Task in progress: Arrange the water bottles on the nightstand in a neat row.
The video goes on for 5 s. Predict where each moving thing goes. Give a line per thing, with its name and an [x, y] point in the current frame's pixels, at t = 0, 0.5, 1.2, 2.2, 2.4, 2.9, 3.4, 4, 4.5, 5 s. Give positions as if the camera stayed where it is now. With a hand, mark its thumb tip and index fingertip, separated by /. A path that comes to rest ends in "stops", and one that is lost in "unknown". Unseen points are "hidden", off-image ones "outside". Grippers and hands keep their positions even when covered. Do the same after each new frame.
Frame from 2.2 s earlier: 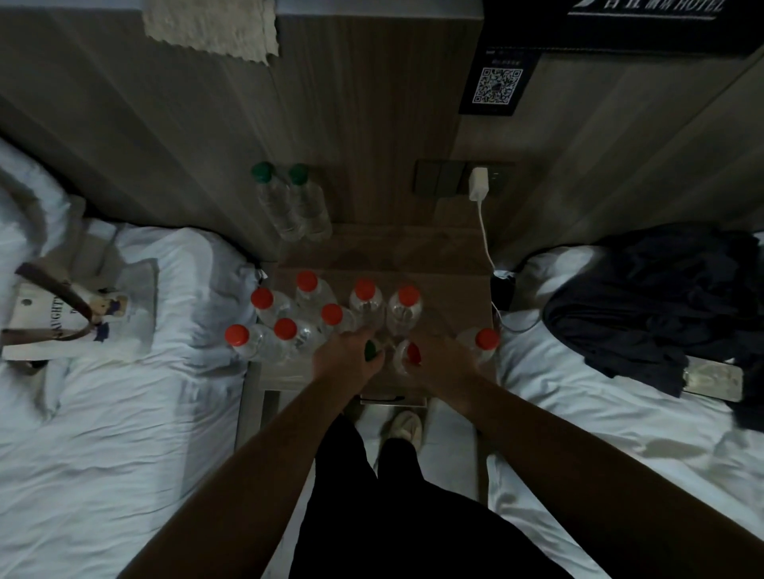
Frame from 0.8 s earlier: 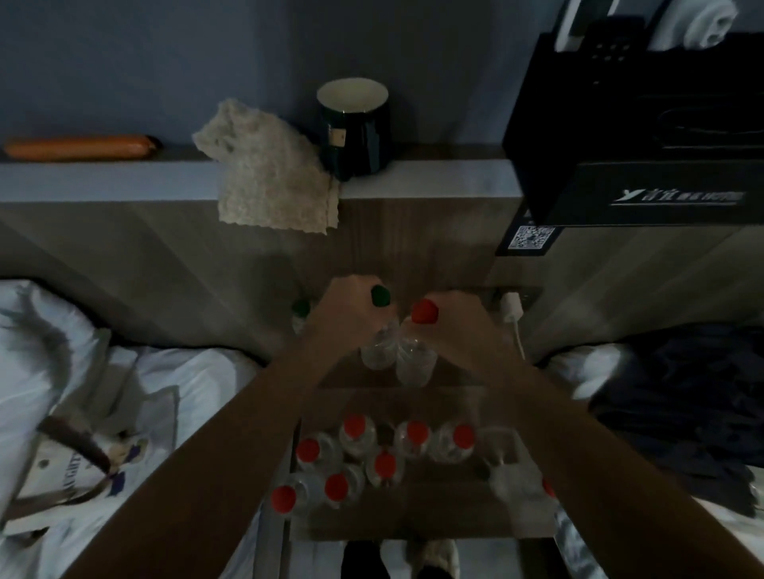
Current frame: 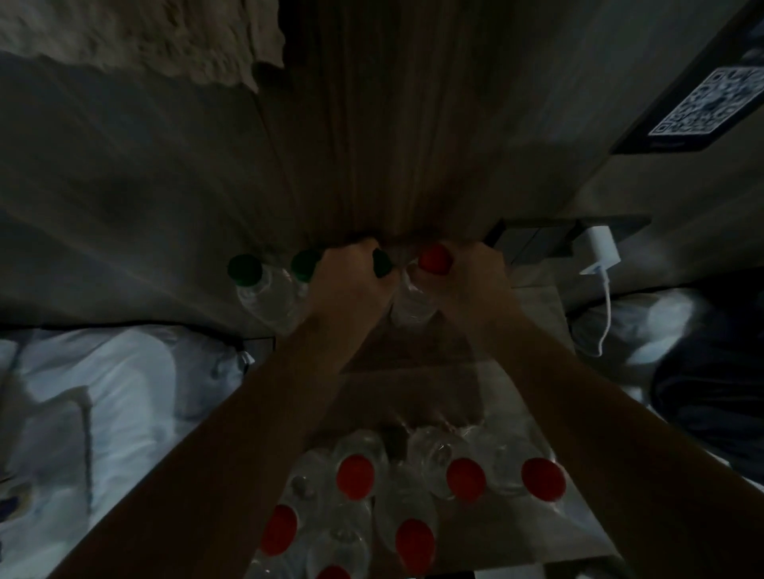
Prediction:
red-capped water bottle: [301, 495] [301, 495] [301, 495] [301, 495] [301, 495] [301, 495] [295, 488] [273, 411] [268, 348] [270, 344]
red-capped water bottle: [359, 462] [359, 462] [359, 462] [359, 462] [359, 462] [359, 462] [357, 465] [336, 412] [319, 347] [318, 339]
left hand: [391, 258]/[377, 267] [389, 277]/[356, 220] [373, 339]/[381, 325] [334, 372]/[326, 317] [333, 374]/[321, 322] [295, 456]/[302, 427] [299, 526]/[295, 487] [266, 424]/[250, 375] [263, 350]/[247, 317] [264, 346]/[250, 309]
right hand: [410, 268]/[425, 272] [407, 271]/[422, 250] [398, 318]/[399, 318] [362, 321]/[389, 320] [363, 325]/[391, 328] [353, 446]/[349, 409] [340, 499]/[335, 449] [312, 435]/[313, 400] [294, 354]/[302, 333] [297, 341]/[307, 320]

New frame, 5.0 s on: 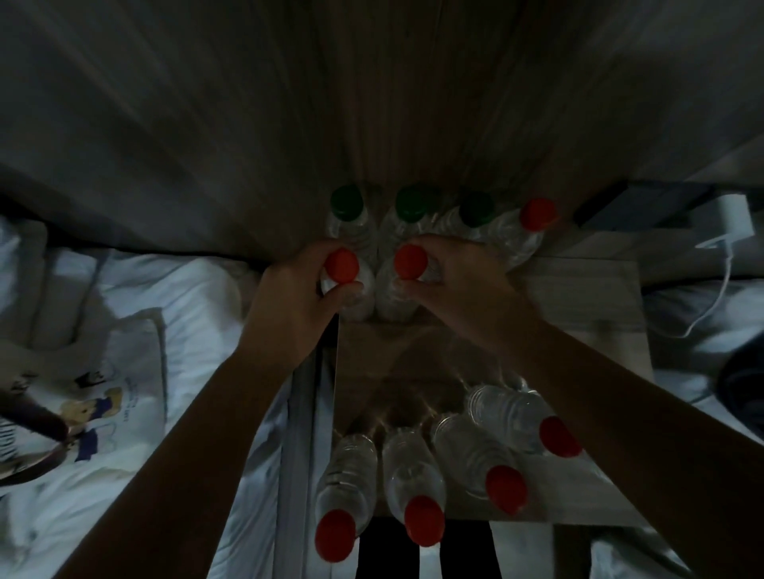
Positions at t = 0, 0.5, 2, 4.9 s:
red-capped water bottle: [475, 457] [475, 457] [472, 438] [458, 292]
red-capped water bottle: [518, 418] [518, 418] [529, 425] [512, 294]
left hand: [359, 285]/[344, 247] [429, 381]/[403, 330] [509, 445]/[491, 406] [365, 376]/[374, 364]
right hand: [394, 283]/[403, 264] [504, 367]/[496, 318] [541, 460]/[531, 411] [439, 368]/[459, 343]

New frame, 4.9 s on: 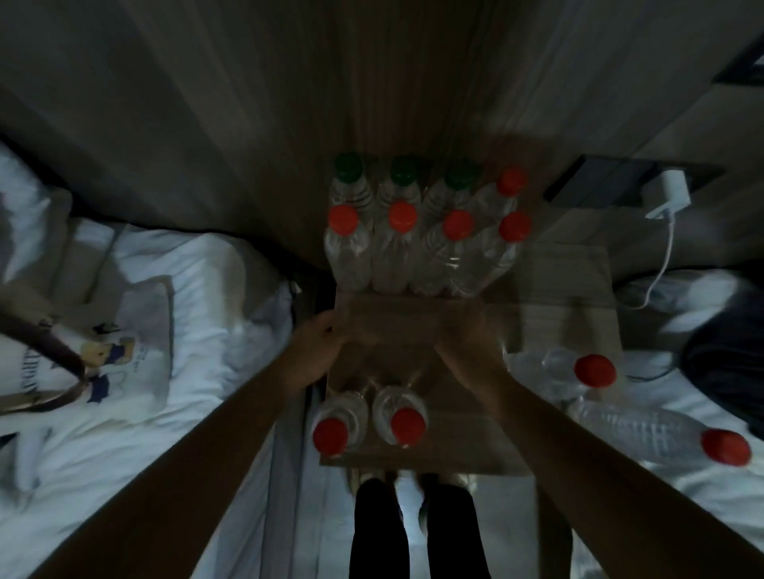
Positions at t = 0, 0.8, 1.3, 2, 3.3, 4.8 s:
red-capped water bottle: [340, 423] [336, 430] [337, 410] [341, 304] [347, 297] [347, 297]
red-capped water bottle: [400, 415] [400, 420] [403, 402] [395, 301] stops
red-capped water bottle: [559, 372] [559, 372] [559, 372] [559, 372] [559, 372] [519, 396]
red-capped water bottle: [654, 435] [654, 435] [654, 435] [654, 435] [654, 435] [604, 416]
left hand: [359, 327]/[367, 321] [361, 456]/[328, 398] [364, 433]/[344, 402] [367, 322]/[340, 292] [408, 419]/[398, 402] [529, 413]/[490, 384]
right hand: [425, 327]/[445, 309] [388, 452]/[399, 417] [385, 430]/[398, 400] [369, 323]/[394, 297] [480, 413]/[481, 383] [578, 428]/[585, 412]

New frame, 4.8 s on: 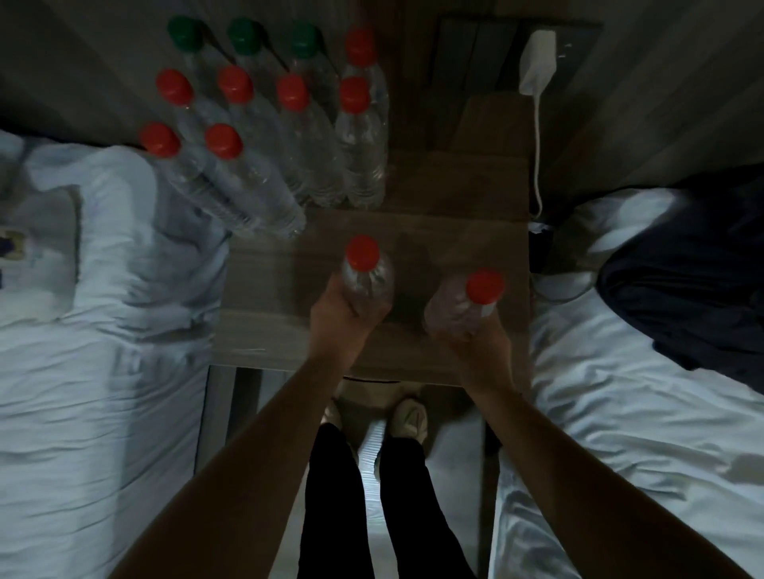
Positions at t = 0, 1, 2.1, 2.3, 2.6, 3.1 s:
red-capped water bottle: [366, 278] [311, 209] [309, 188] stops
red-capped water bottle: [463, 306] [364, 219] [362, 194] stops
left hand: [388, 302]/[363, 278] [345, 240]/[313, 214] [320, 229]/[315, 247] [277, 234]/[247, 226] [273, 228]/[226, 216] [276, 218]/[223, 191]
right hand: [441, 319]/[454, 307] [343, 250]/[371, 220] [353, 233]/[369, 226] [321, 244]/[371, 230] [299, 224]/[377, 212] [299, 226]/[382, 213]

